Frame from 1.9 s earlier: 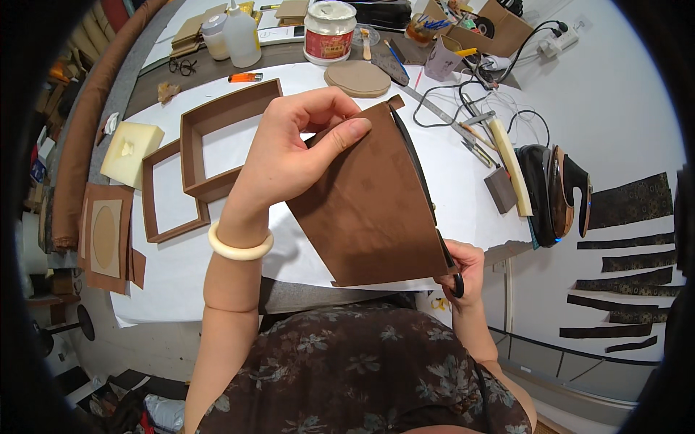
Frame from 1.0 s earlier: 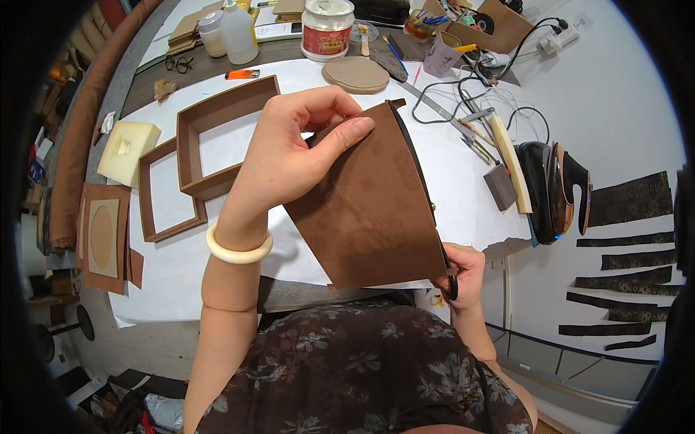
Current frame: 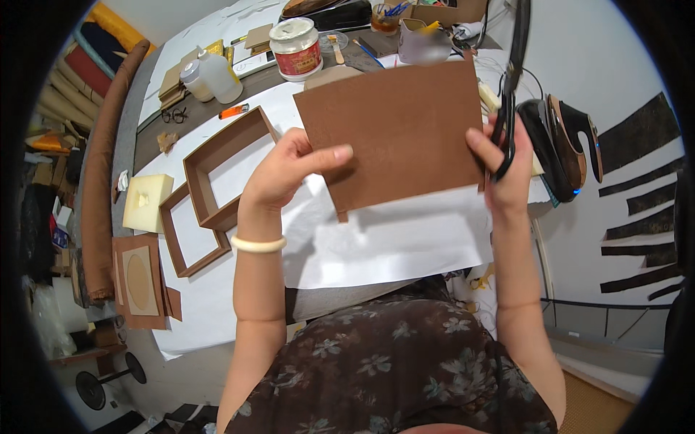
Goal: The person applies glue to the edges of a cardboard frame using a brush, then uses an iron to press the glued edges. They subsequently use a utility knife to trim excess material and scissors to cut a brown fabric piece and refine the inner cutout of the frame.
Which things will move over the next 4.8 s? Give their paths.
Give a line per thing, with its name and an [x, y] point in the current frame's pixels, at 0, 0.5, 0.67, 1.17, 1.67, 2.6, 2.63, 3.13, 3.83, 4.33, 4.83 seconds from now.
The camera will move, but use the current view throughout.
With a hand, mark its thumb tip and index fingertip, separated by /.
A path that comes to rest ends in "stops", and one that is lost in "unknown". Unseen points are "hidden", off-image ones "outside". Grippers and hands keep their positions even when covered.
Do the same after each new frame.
brown fabric-covered cardboard panel: [393, 136] [263, 62] [248, 71] [219, 79] [237, 78] hidden hidden hidden [233, 84] [327, 76] [366, 86]
large black scissors: [510, 81] [456, 143] [419, 177] [399, 191] [400, 191] [399, 194] [399, 194] [399, 194] [396, 196] [474, 60] [521, 75]
left hand: [343, 148]/[350, 136] [304, 108]/[311, 89] [286, 105]/[289, 81] [281, 110]/[289, 84] [285, 110]/[297, 83] unknown
right hand: [468, 134]/[487, 118] [458, 182]/[458, 161] [424, 235]/[417, 214] [409, 252]/[402, 229] [408, 251]/[400, 229] [412, 255]/[399, 232] [412, 255]/[398, 232] [410, 256]/[399, 233] [407, 259]/[397, 236] [412, 137]/[443, 115] [473, 85]/[492, 88]

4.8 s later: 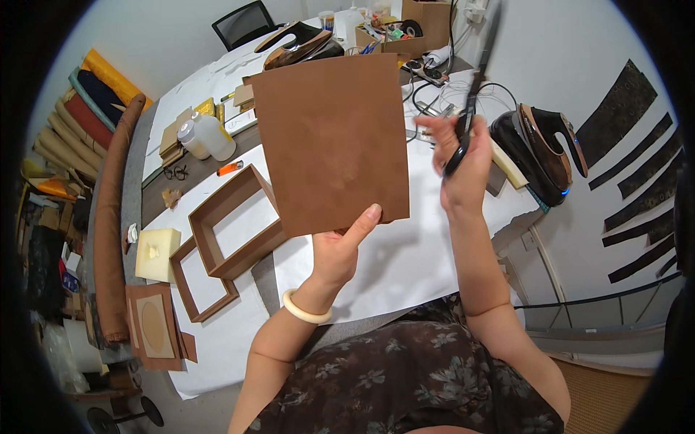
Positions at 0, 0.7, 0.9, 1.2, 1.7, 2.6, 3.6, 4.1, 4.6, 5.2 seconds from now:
brown fabric-covered cardboard panel: [333, 143] [350, 245] [331, 248] [328, 247] [324, 248] [335, 207] [187, 161] [201, 164] stops
large black scissors: [472, 100] [401, 166] [395, 204] [390, 223] [391, 224] [432, 140] [353, 237] [346, 234] stops
left hand: [374, 207]/[367, 185] [321, 189]/[320, 194] [291, 183]/[292, 188] [292, 187]/[290, 191] [294, 190]/[291, 195] [258, 168]/[266, 176] [236, 177]/[237, 161] [247, 178]/[247, 160] unknown
right hand: [427, 122]/[449, 120] [409, 211]/[417, 191] [427, 249]/[420, 224] [425, 267]/[413, 248] [427, 272]/[413, 249] [414, 203]/[431, 173] [382, 286]/[372, 269] [377, 285]/[366, 269] [378, 287]/[365, 270] [380, 290]/[366, 270]

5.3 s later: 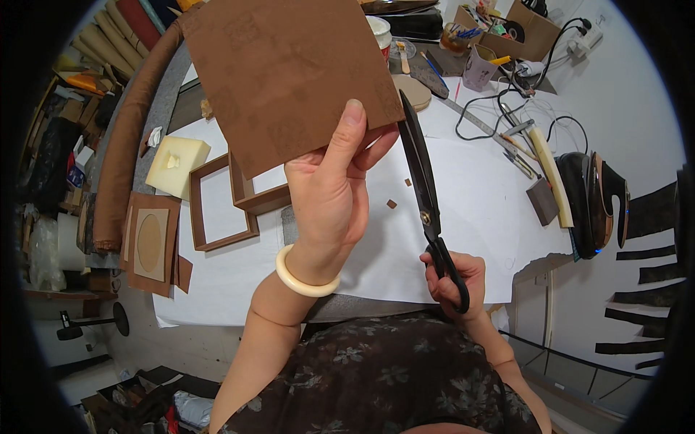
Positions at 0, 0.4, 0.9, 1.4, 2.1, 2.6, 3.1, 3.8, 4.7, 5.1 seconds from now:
brown fabric-covered cardboard panel: [290, 74] [289, 72] [308, 72] [301, 77] [243, 86] [217, 96] [191, 130] [285, 60] [490, 85] [392, 116]
large black scissors: [429, 217] [428, 218] [431, 218] [429, 216] [485, 190] stops
left hand: [352, 110]/[352, 87] [352, 112]/[352, 89] [358, 117]/[363, 92] [357, 117]/[363, 96] [275, 89]/[288, 67] [251, 94]/[263, 69] [235, 95]/[246, 62] [329, 91]/[330, 72] [437, 167]/[419, 117] [339, 101]/[359, 95]
right hand: [430, 283]/[420, 256] [427, 280]/[420, 257] [438, 287]/[420, 254] [428, 283]/[419, 254] [491, 224]/[499, 212] [426, 167]/[430, 164] [394, 203]/[397, 200] [465, 223]/[466, 223] [493, 152]/[501, 142] [505, 159]/[503, 154]

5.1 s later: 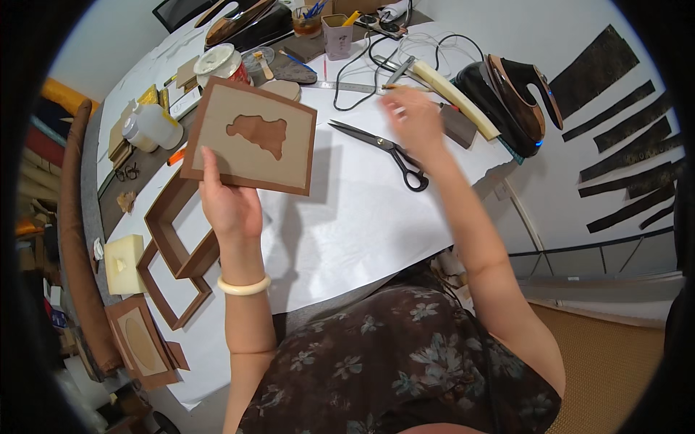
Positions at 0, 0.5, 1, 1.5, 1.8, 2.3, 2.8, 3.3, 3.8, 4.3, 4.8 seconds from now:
brown fabric-covered cardboard panel: [254, 135] [244, 146] [244, 149] [244, 156] [231, 155] [232, 159] [228, 161] [228, 164] [227, 159] [240, 156] [210, 156]
slim metal utility knife: hidden hidden [399, 61] [348, 96] [290, 125] [246, 164] [239, 173] [240, 178] [250, 169] [401, 120] [390, 130]
left hand: [201, 151]/[219, 133] [196, 152]/[209, 139] [189, 156]/[200, 141] [199, 145]/[208, 132] [193, 149]/[199, 134] [205, 149]/[206, 138] [218, 152]/[217, 141] [215, 155]/[216, 146] [200, 158]/[197, 146] [202, 149]/[197, 140] [161, 179]/[171, 160]
right hand: [388, 110]/[385, 106] [417, 89]/[414, 85] [423, 59]/[417, 53] [391, 114]/[380, 116] [338, 139]/[328, 136] [342, 164]/[320, 141] [334, 176]/[303, 152] [343, 186]/[308, 162] [359, 177]/[344, 153] [426, 134]/[425, 122] [424, 175]/[420, 159]

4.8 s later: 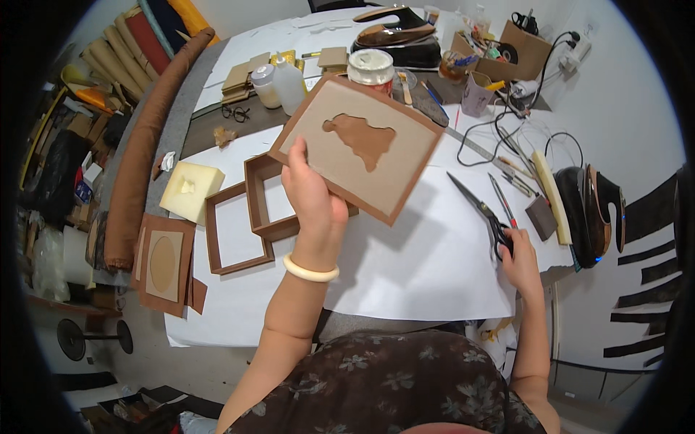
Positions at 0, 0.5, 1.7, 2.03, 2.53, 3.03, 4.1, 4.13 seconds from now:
brown fabric-covered cardboard panel: [358, 145] [388, 103] [362, 101] [365, 103] [366, 101] [370, 109] [364, 112] [364, 112]
large black scissors: [485, 212] [476, 136] [455, 232] [450, 230] [441, 231] [447, 225] [431, 237] [430, 237]
left hand: [303, 138]/[318, 128] [382, 158]/[356, 130] [365, 140]/[364, 128] [369, 149]/[364, 131] [371, 146]/[372, 148] [366, 139]/[368, 136] [371, 156]/[369, 148] [371, 159]/[366, 142]
right hand: [504, 249]/[507, 234] [433, 171]/[449, 160] [468, 289]/[461, 266] [464, 288]/[456, 268] [455, 293]/[444, 273] [458, 285]/[454, 265] [436, 299]/[429, 278] [436, 299]/[429, 278]

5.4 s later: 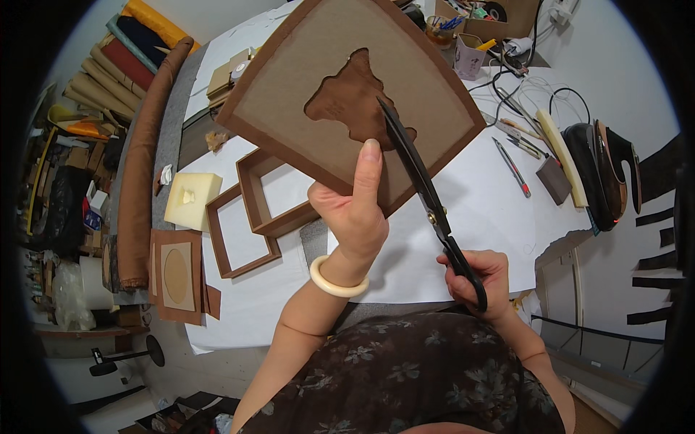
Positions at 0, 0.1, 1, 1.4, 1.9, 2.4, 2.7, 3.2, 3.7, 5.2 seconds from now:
brown fabric-covered cardboard panel: [352, 101] [353, 101] [368, 108] [373, 111] [375, 112] [379, 112] [369, 108] [385, 119] [389, 123] [401, 152]
large black scissors: [437, 216] [437, 216] [436, 217] [434, 217] [432, 220] [433, 218] [437, 221] [530, 184] [532, 181] [542, 185]
left hand: [368, 154]/[364, 127] [370, 154]/[365, 129] [391, 165]/[391, 151] [399, 163]/[412, 157] [402, 170]/[415, 171] [407, 169]/[419, 171] [392, 157]/[395, 145] [361, 142]/[369, 126] [369, 145]/[374, 138] [376, 147]/[390, 132]
right hand: [447, 282]/[438, 258] [447, 282]/[438, 257] [447, 286]/[432, 259] [444, 287]/[429, 263] [446, 291]/[426, 267] [449, 288]/[426, 263] [447, 290]/[432, 266] [554, 256]/[546, 215] [564, 252]/[557, 217] [581, 254]/[572, 213]

